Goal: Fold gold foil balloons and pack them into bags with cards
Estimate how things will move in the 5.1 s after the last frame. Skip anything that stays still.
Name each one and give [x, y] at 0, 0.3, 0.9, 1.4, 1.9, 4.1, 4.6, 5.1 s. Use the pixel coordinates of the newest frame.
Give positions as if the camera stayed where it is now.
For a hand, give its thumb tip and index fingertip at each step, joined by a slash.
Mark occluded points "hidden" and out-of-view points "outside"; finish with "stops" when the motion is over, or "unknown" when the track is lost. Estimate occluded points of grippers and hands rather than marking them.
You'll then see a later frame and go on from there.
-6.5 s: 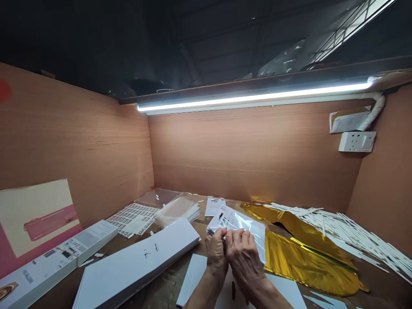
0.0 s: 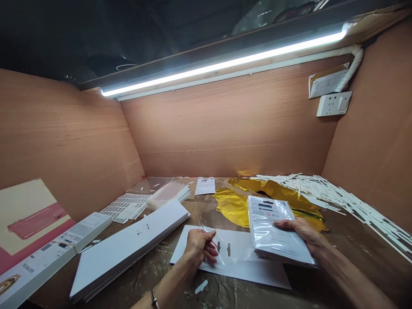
stack of packaged white cards: [277, 230] [282, 251] [271, 258] [287, 260] [286, 280] [280, 288] [275, 289] [269, 282]
clear plastic bag: [219, 245] [221, 246] [229, 255] [239, 258] [218, 251] [216, 261] [209, 241] [255, 274]
left hand: [215, 230]/[211, 237] [219, 230]/[214, 240] [235, 270]/[225, 235] [226, 256]/[232, 248] [233, 239]/[235, 244] [251, 250]/[250, 253] [248, 239]/[250, 238] [260, 269]/[266, 270]
right hand: [275, 224]/[273, 220] [279, 241]/[270, 231] [268, 249]/[266, 244] [281, 249]/[270, 242] [286, 272]/[273, 258] [298, 300]/[258, 238] outside/[251, 260] unknown

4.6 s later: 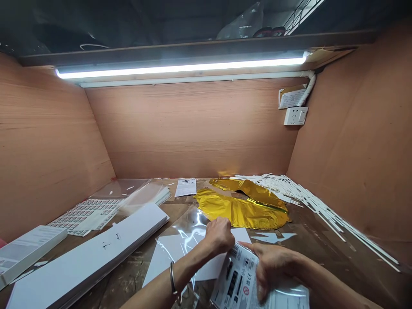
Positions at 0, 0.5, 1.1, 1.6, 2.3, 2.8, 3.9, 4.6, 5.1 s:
stack of packaged white cards: [251, 282] [246, 276] [240, 268] [233, 268] [225, 255] [227, 248] [229, 246] [228, 247] [222, 243]
clear plastic bag: [190, 245] [234, 271] [234, 235] [224, 222] [209, 205] [213, 189] [210, 190] [205, 191] [203, 184]
left hand: [228, 237]/[229, 236] [239, 265]/[243, 265] [201, 251]/[187, 229] [210, 255]/[203, 235] [190, 241]/[190, 238] [186, 246]/[185, 242] [199, 243]/[199, 237] [198, 234]/[203, 231] [187, 232]/[193, 229]

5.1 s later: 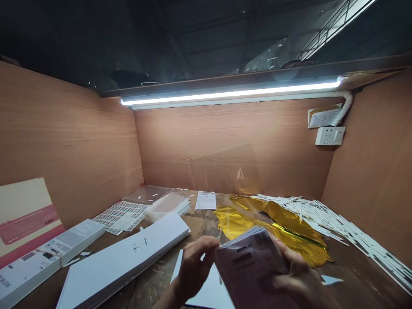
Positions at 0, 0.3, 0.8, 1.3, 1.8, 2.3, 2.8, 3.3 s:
stack of packaged white cards: [252, 270] [254, 269] [256, 267] [260, 267] [258, 263] [261, 266] [257, 264] [254, 266]
clear plastic bag: [232, 202] [230, 206] [231, 207] [236, 203] [236, 199] [243, 201] [253, 204] [250, 218]
left hand: [215, 249]/[222, 248] [211, 262]/[224, 253] [215, 254]/[219, 263] [220, 247]/[225, 254] [220, 249]/[223, 253] [228, 249]/[221, 249] [244, 250]/[232, 241] [242, 260]/[241, 252]
right hand: [271, 284]/[253, 234] [278, 287]/[251, 242] [279, 287]/[252, 243] [279, 279]/[257, 239] [278, 274]/[260, 235] [274, 273]/[263, 240] [271, 266]/[265, 242] [265, 266]/[260, 254]

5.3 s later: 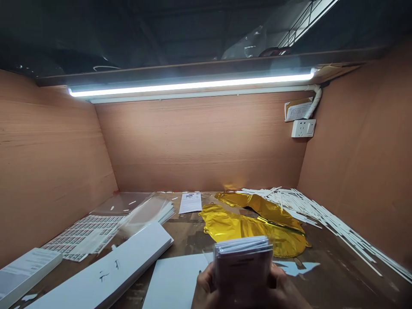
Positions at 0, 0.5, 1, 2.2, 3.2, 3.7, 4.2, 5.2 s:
stack of packaged white cards: [243, 270] [224, 247] [223, 246] [215, 247] [215, 245] [212, 247] stops
clear plastic bag: [243, 268] [225, 261] [226, 258] [218, 261] stops
left hand: [234, 285]/[233, 269] [223, 273]/[209, 250] [253, 307]/[240, 287] outside outside/[238, 302] outside [231, 257]/[225, 237] [232, 258]/[226, 236]
right hand: [259, 289]/[255, 282] [233, 241]/[241, 253] [234, 237]/[240, 254] [227, 255]/[221, 255] [240, 254]/[236, 256] [250, 285]/[243, 260] [262, 296]/[263, 305] [262, 294]/[260, 306]

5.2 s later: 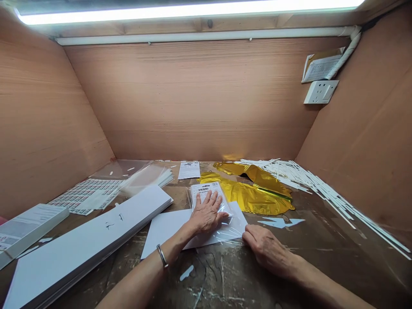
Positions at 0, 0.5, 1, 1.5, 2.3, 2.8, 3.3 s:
clear plastic bag: [214, 217] [216, 223] [218, 223] [217, 223] [215, 206] [214, 206] [214, 211]
right hand: [251, 239]/[248, 247] [253, 253]/[252, 264] unknown

